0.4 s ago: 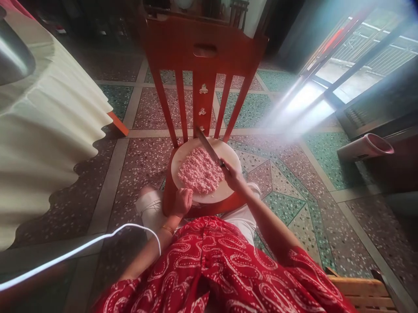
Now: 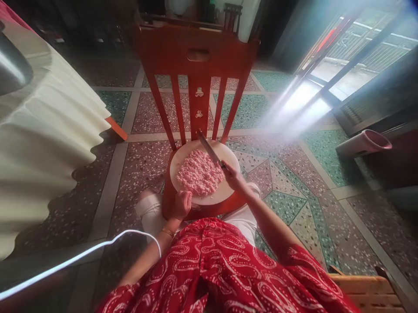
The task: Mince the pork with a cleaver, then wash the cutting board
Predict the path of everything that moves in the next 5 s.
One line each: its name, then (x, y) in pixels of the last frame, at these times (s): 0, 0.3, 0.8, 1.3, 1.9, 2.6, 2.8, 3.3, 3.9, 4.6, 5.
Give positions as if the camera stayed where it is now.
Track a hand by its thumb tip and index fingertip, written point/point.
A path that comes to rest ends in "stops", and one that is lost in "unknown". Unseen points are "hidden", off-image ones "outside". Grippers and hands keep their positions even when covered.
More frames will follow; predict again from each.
steel cleaver with dark handle: (208, 158) (208, 162) (218, 164) (218, 158) (217, 148) (216, 153) (218, 162) (212, 167) (213, 168) (208, 151) (205, 158)

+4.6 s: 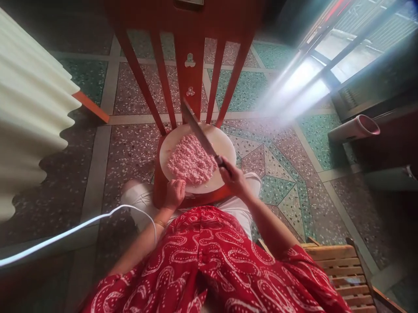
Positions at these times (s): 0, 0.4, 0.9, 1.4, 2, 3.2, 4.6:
steel cleaver with dark handle: (202, 136) (199, 145) (194, 131) (194, 121) (195, 151) (201, 181) (183, 183)
left hand: (184, 185)/(186, 186) (184, 184)/(185, 186) (184, 184)/(186, 186) (184, 184)/(186, 185) (184, 184)/(186, 185) (163, 187)/(167, 187) (155, 191)/(160, 191)
right hand: (220, 171)/(218, 160) (214, 169)/(212, 169) (212, 164)/(212, 168) (210, 160)/(210, 164) (210, 162)/(211, 171) (225, 182)/(229, 179) (203, 194)/(206, 192)

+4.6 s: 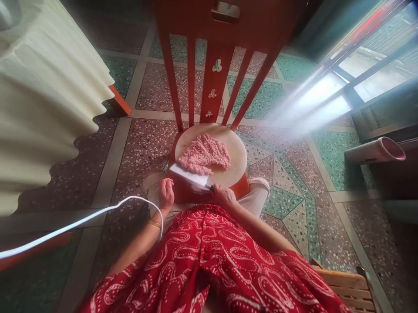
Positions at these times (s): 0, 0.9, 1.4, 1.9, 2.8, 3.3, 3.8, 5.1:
steel cleaver with dark handle: (193, 178) (239, 126) (220, 137) (230, 123) (263, 97) (227, 116) hidden (226, 130)
pile of pink minced pork: (204, 155) (212, 152) stops
left hand: (168, 181)/(172, 182) (188, 170)/(190, 171) (189, 167)/(191, 169) unknown
right hand: (211, 192)/(215, 190) (249, 169)/(248, 155) (235, 165)/(233, 154) (244, 163)/(244, 150) (259, 161)/(263, 145) (239, 165)/(238, 152) unknown

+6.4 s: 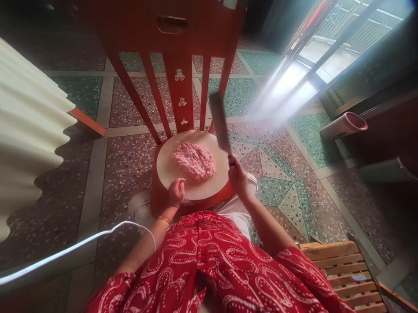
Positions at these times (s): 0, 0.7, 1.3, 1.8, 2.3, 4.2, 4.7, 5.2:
steel cleaver with dark handle: (221, 128) (217, 140) (221, 135) (216, 159) (208, 162) (197, 150) (195, 152) (193, 154)
right hand: (228, 168)/(226, 157) (231, 171)/(230, 161) (229, 172)/(228, 161) (227, 175)/(224, 167) (221, 178)/(217, 171) (208, 167)/(207, 157) unknown

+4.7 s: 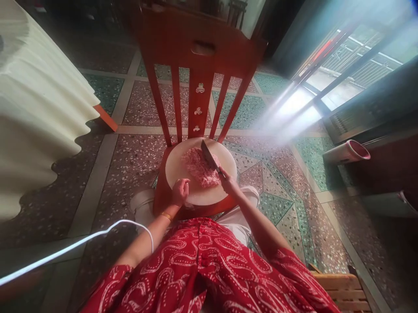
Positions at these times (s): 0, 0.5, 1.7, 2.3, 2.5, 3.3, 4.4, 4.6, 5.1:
steel cleaver with dark handle: (205, 156) (204, 158) (197, 169) (204, 160) (200, 167) (194, 159) (194, 167) (195, 177) (196, 177)

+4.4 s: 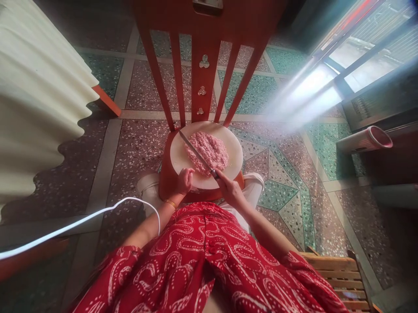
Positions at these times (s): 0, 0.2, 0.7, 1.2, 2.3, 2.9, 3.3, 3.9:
steel cleaver with dark handle: (197, 153) (199, 163) (199, 163) (197, 153) (206, 164) (219, 141) (231, 136) (217, 159)
right hand: (217, 181)/(213, 170) (215, 181)/(212, 172) (215, 182)/(212, 174) (218, 179)/(214, 170) (222, 183)/(219, 175) (233, 179)/(232, 167) (241, 177)/(240, 165) (229, 180)/(227, 173)

